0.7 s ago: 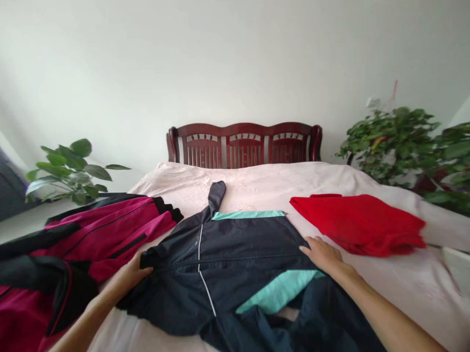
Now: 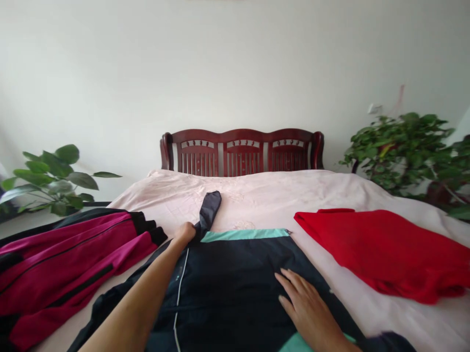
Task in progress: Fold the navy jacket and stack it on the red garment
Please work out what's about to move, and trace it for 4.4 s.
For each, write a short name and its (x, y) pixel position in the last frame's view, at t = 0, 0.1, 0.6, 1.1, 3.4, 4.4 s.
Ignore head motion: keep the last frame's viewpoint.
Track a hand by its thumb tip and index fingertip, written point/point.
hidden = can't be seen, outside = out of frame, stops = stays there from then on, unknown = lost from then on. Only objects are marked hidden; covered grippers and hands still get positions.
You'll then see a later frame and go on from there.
navy jacket with mint panels: (231, 298) (229, 294) (228, 293) (232, 291) (220, 304) outside
left hand: (203, 225)/(199, 221) (203, 225)/(199, 222) (214, 221)/(210, 217) (224, 230)/(226, 227) (145, 264)/(144, 256) outside
right hand: (281, 296)/(275, 275) (280, 297)/(275, 275) (281, 297)/(275, 276) (281, 290)/(275, 273) (327, 314)/(318, 299) outside

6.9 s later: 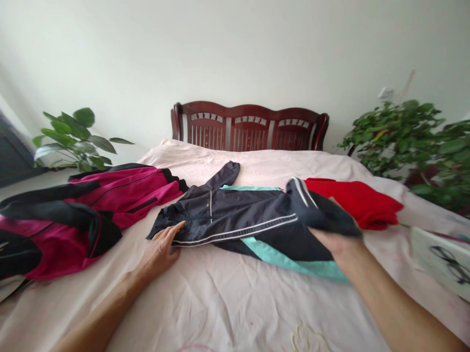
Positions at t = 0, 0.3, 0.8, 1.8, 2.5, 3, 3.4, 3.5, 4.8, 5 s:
navy jacket with mint panels: (246, 230) (244, 230) (243, 226) (231, 221) (237, 222) (238, 222) (238, 222) (238, 222) (233, 227) (235, 227)
right hand: (321, 199)/(294, 198) (294, 234)/(286, 230) (298, 266)/(292, 264) (298, 231)/(300, 228) (275, 236)/(274, 225) (276, 235)/(276, 225) (279, 234)/(275, 225) (278, 233)/(273, 223) (233, 205)/(233, 198) (248, 196)/(248, 191)

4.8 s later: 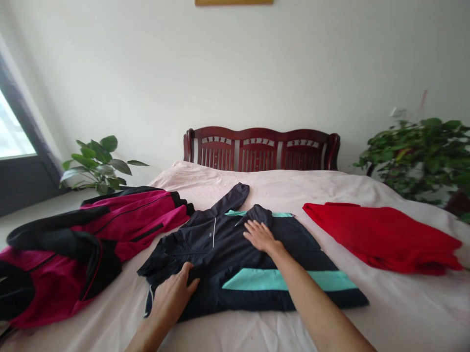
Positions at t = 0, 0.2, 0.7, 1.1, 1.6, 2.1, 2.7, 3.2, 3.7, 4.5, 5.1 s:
navy jacket with mint panels: (244, 262) (245, 261) (245, 261) (248, 261) (247, 264) (243, 261) (244, 264) (245, 264) (248, 263) (251, 269) (242, 261)
left hand: (195, 278)/(193, 270) (196, 278)/(193, 271) (193, 280)/(195, 270) (179, 278)/(177, 283) (170, 280)/(175, 271) (165, 281)/(169, 283) (161, 288)/(160, 293) (163, 286)/(162, 281) (170, 274)/(172, 267) (216, 301)/(218, 271) (213, 296)/(215, 270)
right hand: (243, 234)/(243, 226) (259, 223)/(259, 217) (249, 223)/(241, 222) (285, 219)/(277, 221) (331, 279)/(311, 262) (339, 286)/(323, 279) (352, 286)/(337, 277) (339, 279)/(342, 275) unknown

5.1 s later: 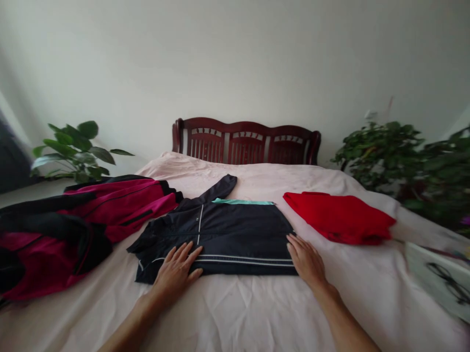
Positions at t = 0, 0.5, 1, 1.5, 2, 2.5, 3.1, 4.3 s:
right hand: (290, 244)/(286, 237) (316, 247)/(313, 248) (309, 247)/(308, 251) stops

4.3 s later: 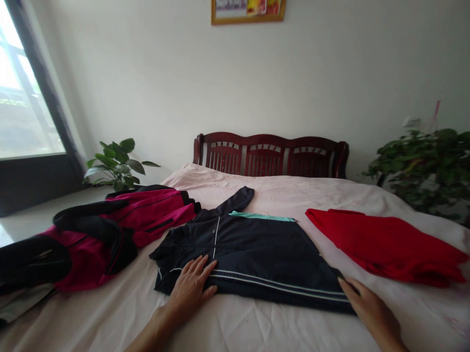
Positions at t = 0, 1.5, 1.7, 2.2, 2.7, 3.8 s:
right hand: (341, 276)/(341, 283) (341, 277)/(342, 283) (340, 276)/(342, 283) (341, 277)/(341, 283) (340, 276)/(341, 283) (338, 258)/(336, 257)

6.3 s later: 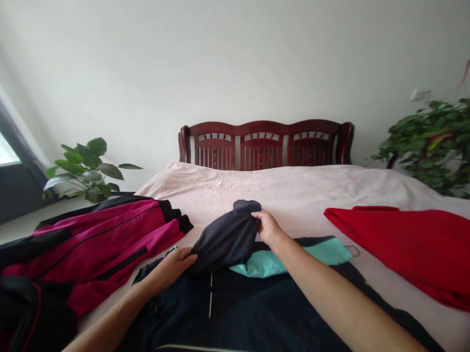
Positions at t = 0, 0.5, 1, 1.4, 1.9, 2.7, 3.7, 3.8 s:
navy jacket with mint panels: (250, 293) (254, 303) (255, 305) (257, 306) (255, 315) (260, 311) (259, 319) (258, 321)
right hand: (250, 212)/(247, 213) (312, 222)/(304, 232) (324, 236)/(324, 231) (320, 238)/(320, 238) (339, 253)/(340, 250) (311, 255)/(307, 242) (224, 289)/(222, 266) (224, 286)/(222, 267)

